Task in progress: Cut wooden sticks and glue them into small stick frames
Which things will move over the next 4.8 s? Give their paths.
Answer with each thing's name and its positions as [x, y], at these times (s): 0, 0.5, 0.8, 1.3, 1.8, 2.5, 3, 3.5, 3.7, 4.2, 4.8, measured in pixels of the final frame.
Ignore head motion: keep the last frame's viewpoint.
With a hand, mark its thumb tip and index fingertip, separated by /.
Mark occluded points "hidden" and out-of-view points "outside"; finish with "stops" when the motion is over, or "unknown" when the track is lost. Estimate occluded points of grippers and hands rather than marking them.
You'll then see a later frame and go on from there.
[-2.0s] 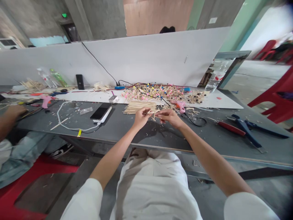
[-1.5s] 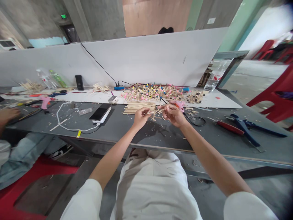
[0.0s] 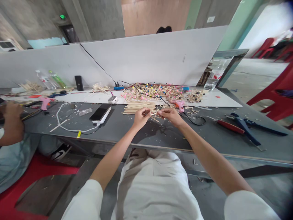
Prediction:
right hand: [159, 112]/[157, 114] [163, 108]/[163, 110] [170, 104]/[170, 106] [158, 116]/[155, 109] [156, 116]/[152, 112] [157, 115]/[153, 112] [162, 109]/[160, 108] [161, 111]/[158, 110] [160, 111]/[157, 110] [161, 110]/[158, 108] [159, 113]/[160, 113]

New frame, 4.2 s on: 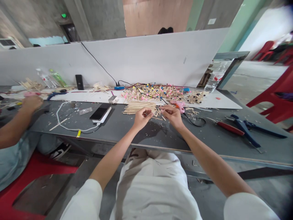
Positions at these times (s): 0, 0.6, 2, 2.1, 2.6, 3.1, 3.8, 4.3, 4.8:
right hand: [162, 111]/[159, 109] [160, 113]/[161, 114] [160, 114]/[158, 115] [160, 114]/[158, 114] [160, 116]/[157, 114] [159, 117]/[157, 115] [160, 116]/[158, 113] [161, 115]/[160, 112] [162, 112]/[157, 109]

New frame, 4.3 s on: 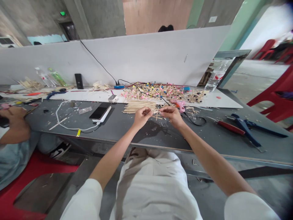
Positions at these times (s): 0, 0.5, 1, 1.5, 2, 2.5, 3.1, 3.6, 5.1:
right hand: [161, 114]/[160, 111] [163, 111]/[158, 109] [162, 112]/[157, 111] [165, 106]/[166, 112] [159, 119]/[157, 110] [158, 115]/[157, 114] [161, 110]/[160, 110] [160, 113]/[159, 111] [160, 113]/[160, 109]

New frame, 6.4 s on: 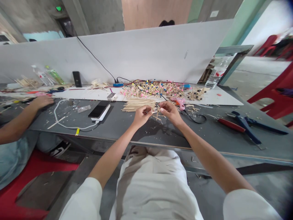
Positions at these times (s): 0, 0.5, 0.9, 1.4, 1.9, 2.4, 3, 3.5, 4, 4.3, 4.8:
right hand: [160, 110]/[159, 105] [160, 109]/[159, 105] [159, 111]/[160, 106] [160, 110]/[159, 106] [159, 111]/[159, 106] [159, 112]/[159, 106] [160, 111]/[160, 105] [163, 105]/[163, 110] [163, 105]/[164, 108] [164, 104]/[167, 109] [165, 107]/[165, 104]

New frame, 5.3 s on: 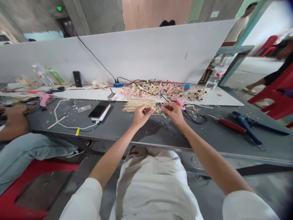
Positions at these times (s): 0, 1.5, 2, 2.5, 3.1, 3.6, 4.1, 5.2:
small wooden stick frame: [156, 110] [156, 110] [156, 110] [156, 110] [155, 112] [155, 112] [156, 111] [128, 120]
left hand: [154, 110]/[151, 111] [154, 110]/[151, 111] [154, 110]/[151, 111] [153, 110]/[151, 111] [153, 109]/[151, 111] [152, 110]/[151, 111] [153, 109]/[150, 110] [126, 121]/[123, 119]
right hand: [162, 108]/[162, 109] [161, 109]/[159, 109] [163, 106]/[167, 113] [163, 105]/[166, 111] [160, 110]/[160, 110] [157, 114]/[158, 112] [161, 108]/[161, 110] [135, 123]/[135, 120]

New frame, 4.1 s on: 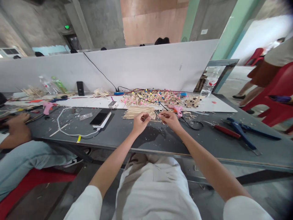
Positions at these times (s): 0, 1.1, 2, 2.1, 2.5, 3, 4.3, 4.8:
small wooden stick frame: [155, 118] [128, 127] [127, 128] stops
left hand: [151, 117]/[149, 117] [127, 128]/[123, 126] [125, 131]/[122, 128] [125, 132]/[122, 128] [123, 133]/[121, 132] [146, 133]/[145, 138] [147, 118]/[149, 119] [147, 119]/[149, 119]
right hand: [159, 116]/[159, 117] [135, 130]/[135, 128] [134, 130]/[132, 128] [134, 129]/[133, 128] [138, 122]/[139, 125] [190, 121]/[190, 120] unknown

